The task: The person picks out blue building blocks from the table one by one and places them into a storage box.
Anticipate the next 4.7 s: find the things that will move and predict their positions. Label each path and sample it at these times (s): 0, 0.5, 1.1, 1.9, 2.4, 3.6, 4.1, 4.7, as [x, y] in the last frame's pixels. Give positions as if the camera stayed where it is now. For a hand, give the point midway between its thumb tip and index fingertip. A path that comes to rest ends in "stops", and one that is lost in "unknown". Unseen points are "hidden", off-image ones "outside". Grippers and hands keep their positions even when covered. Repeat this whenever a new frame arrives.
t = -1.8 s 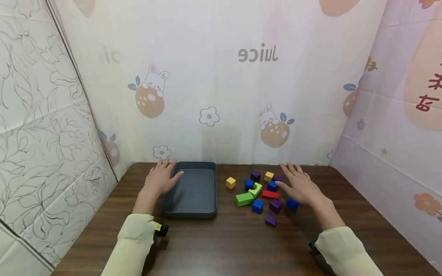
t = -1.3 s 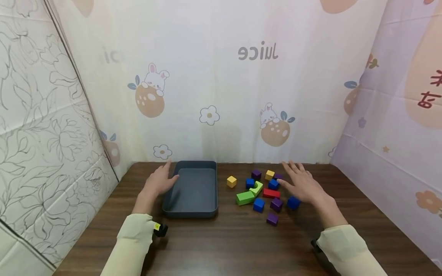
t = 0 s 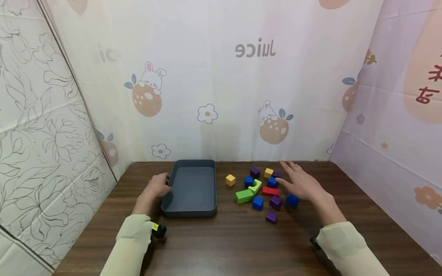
right hand: [286, 171] [286, 178] [288, 184] [296, 196] [298, 199] [301, 198] [302, 196] [301, 194]

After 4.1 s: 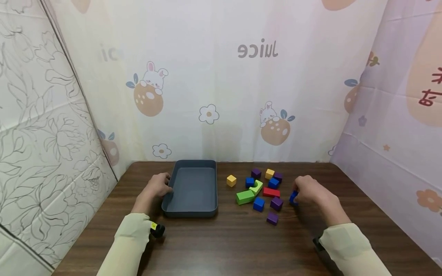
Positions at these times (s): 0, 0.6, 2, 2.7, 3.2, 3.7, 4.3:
blue cube block: [295, 198] [295, 195] [265, 182] [235, 180] [211, 179] [199, 184] [188, 185]
right hand: [303, 198] [303, 196] [270, 184] [240, 182] [215, 181] [202, 186] [191, 187]

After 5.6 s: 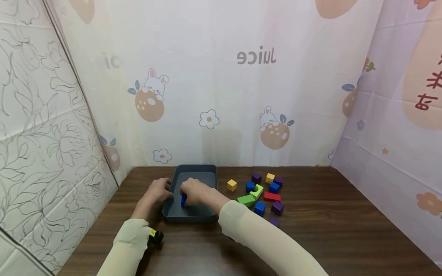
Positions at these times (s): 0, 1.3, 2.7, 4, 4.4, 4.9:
right hand: [189, 202] [191, 195] [232, 184] [263, 196] [262, 202] [263, 207]

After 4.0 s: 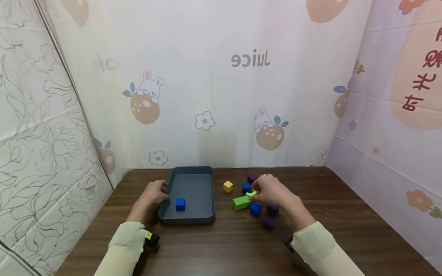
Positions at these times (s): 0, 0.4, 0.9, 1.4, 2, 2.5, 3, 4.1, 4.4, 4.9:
blue cube block: [256, 209] [256, 209] [256, 209] [255, 209] [254, 208] [255, 208] [256, 205] [214, 189] [204, 193] [196, 199]
right hand: [258, 197] [258, 202] [259, 208] [263, 213] [261, 214] [261, 212] [263, 209] [219, 194] [209, 197] [201, 204]

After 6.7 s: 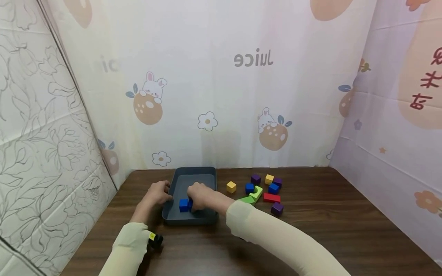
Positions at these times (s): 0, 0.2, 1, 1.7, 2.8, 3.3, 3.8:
right hand: [197, 208] [196, 206] [205, 185] [223, 176] [244, 179] [249, 187] [253, 191]

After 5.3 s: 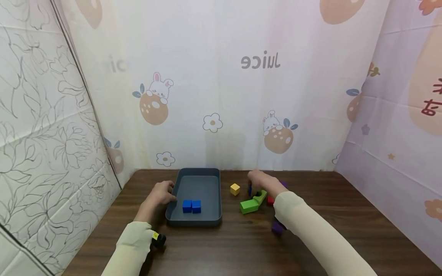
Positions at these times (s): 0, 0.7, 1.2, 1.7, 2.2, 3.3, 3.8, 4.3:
blue cube block: [251, 189] [248, 184] [243, 181] [234, 182] [223, 183] [208, 195] [205, 201] [203, 204]
right hand: [258, 192] [256, 190] [251, 187] [240, 186] [228, 189] [213, 199] [209, 205] [207, 209]

